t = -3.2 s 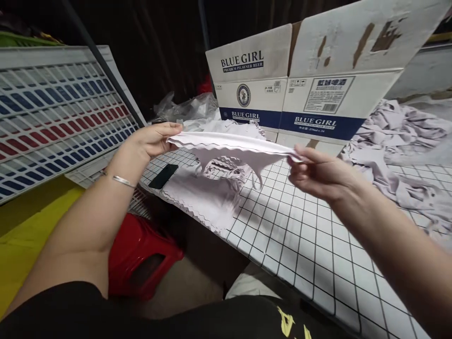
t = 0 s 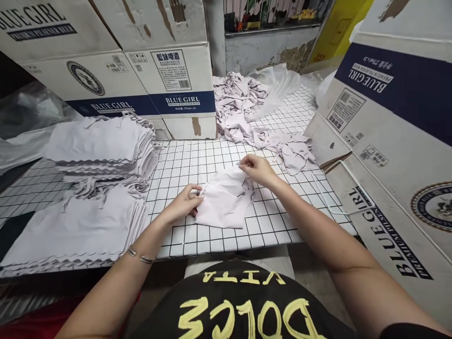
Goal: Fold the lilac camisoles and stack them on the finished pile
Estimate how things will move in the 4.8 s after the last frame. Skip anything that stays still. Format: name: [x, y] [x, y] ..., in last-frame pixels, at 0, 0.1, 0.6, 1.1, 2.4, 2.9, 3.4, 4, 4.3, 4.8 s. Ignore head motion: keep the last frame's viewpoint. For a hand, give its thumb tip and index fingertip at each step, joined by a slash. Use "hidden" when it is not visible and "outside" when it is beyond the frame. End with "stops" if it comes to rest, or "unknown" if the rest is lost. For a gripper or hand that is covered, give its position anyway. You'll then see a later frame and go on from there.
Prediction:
lilac camisole: [225, 198] [223, 201] [250, 189] [248, 150] [187, 99] [228, 201] [237, 197] [231, 207] [234, 204] [226, 213]
left hand: [206, 198]/[201, 192] [210, 199]/[203, 193] [235, 183]/[230, 182] [216, 142]/[215, 144] [115, 39]/[108, 48] [276, 182]/[280, 185] [273, 202]/[283, 200] [228, 220]/[226, 197] [229, 219]/[225, 196] [212, 185]/[217, 179]
right hand: [240, 168]/[242, 167] [226, 184]/[231, 181] [243, 162]/[249, 166] [268, 113]/[271, 108] [233, 103]/[245, 105] [186, 240]/[187, 230] [226, 267]/[227, 266] [189, 162]/[193, 162] [191, 129]/[191, 130] [225, 199]/[219, 185]

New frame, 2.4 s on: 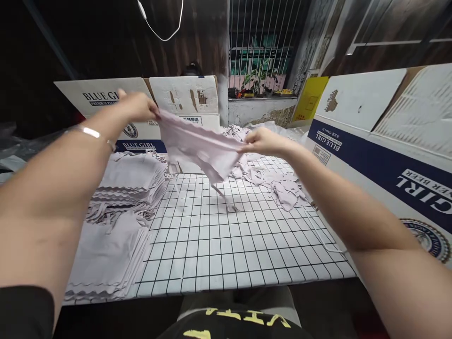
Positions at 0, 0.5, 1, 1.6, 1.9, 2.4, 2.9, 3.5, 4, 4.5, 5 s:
lilac camisole: [203, 149] [229, 230] [236, 229] [230, 237] [231, 234] [226, 240] [226, 239] [230, 240] [230, 242] stops
left hand: [162, 113]/[155, 115] [271, 216]/[274, 218] [269, 235]/[278, 234] [228, 252]/[225, 229] [229, 251]/[225, 228] [214, 215]/[219, 210] [212, 199]/[216, 198] [221, 232]/[218, 232] [222, 229]/[220, 233] [221, 229]/[219, 234] [220, 230]/[214, 234]
right hand: [235, 154]/[243, 156] [188, 269]/[189, 259] [226, 298]/[227, 299] [194, 194]/[197, 193] [199, 166]/[199, 167] [227, 228]/[221, 215] [216, 242]/[215, 244] [226, 213]/[229, 214] [223, 225]/[227, 226] [224, 226]/[226, 227] [219, 222]/[223, 222]

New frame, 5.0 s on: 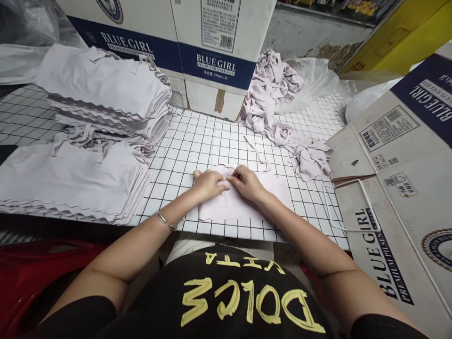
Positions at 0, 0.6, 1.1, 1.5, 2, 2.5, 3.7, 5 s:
lilac camisole: [242, 202] [249, 198] [249, 198] [249, 198] [241, 197] [226, 199] [226, 200] [230, 201]
left hand: [230, 184]/[222, 187] [196, 187]/[189, 186] [191, 222]/[191, 227] [312, 250]/[313, 253] [206, 190]/[199, 194] [262, 230]/[267, 209] [265, 187]/[274, 192] [261, 178]/[267, 179]
right hand: [231, 176]/[234, 177] [229, 223]/[230, 225] [296, 284]/[301, 292] unknown

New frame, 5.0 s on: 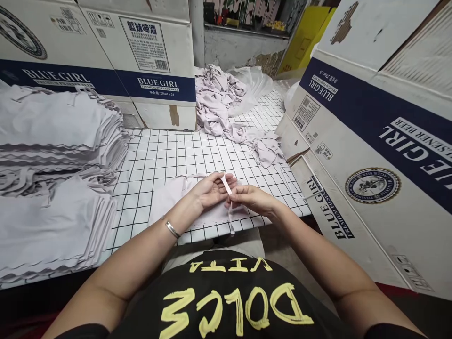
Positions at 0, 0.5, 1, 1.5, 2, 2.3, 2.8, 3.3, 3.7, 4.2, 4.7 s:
left hand: [225, 176]/[230, 176] [221, 172]/[225, 170] [214, 175]/[212, 179] [214, 192]/[214, 189] [216, 196]/[216, 189] [217, 195]/[215, 188] [219, 194]/[215, 190] [220, 193]/[220, 195] stops
right hand: [230, 198]/[232, 202] [256, 231]/[250, 227] [250, 154]/[251, 150] [221, 165]/[225, 163] [216, 174]/[219, 168] [217, 165]/[220, 161] [228, 187]/[231, 183] [229, 189]/[229, 185] [229, 189]/[229, 185] [227, 190]/[227, 186] [222, 191]/[224, 188]

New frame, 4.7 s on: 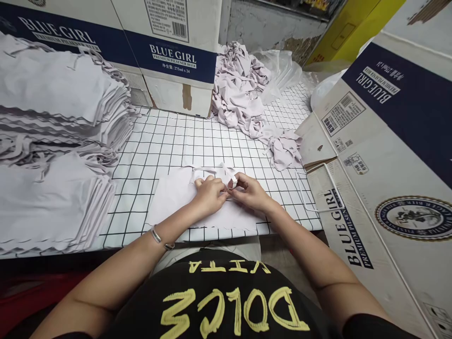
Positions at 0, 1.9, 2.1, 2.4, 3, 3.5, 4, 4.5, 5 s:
lilac camisole: [204, 203] outside stops
lilac camisole: [286, 151] [286, 151] [291, 144] [265, 160] [255, 151] [201, 122] [194, 174] [188, 177] [208, 164]
lilac camisole: hidden hidden hidden hidden [260, 200] [260, 200] [260, 179] [279, 159] [279, 159]
right hand: [229, 191]/[231, 187] [151, 183]/[156, 170] [259, 137]/[261, 135] [248, 179]/[251, 174] [277, 101]/[274, 104] [260, 55]/[268, 57] [269, 178]/[264, 177] [207, 172]/[222, 159] [217, 161]/[234, 150]

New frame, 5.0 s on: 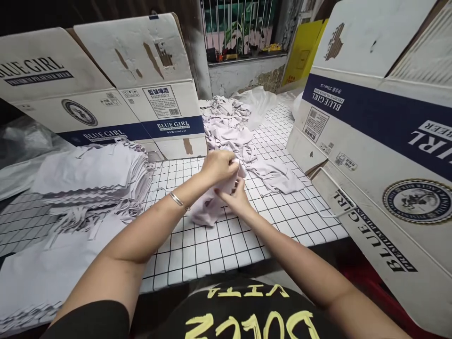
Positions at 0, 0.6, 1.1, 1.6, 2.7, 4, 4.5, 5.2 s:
lilac camisole: [214, 196] [207, 134] [210, 145] [220, 227] [220, 223] [216, 228] stops
left hand: [232, 162]/[231, 166] [170, 116]/[165, 116] [165, 167]/[166, 168] [195, 207]/[190, 212] [212, 177]/[227, 175] [205, 220]/[203, 218] [207, 221]/[207, 223] [206, 222]/[205, 225]
right hand: [219, 192]/[233, 179] [246, 130]/[246, 128] [265, 148]/[263, 144] [240, 261]/[226, 229] [218, 185]/[219, 186] [206, 190]/[213, 190] [208, 214]/[213, 214] [209, 215]/[213, 216]

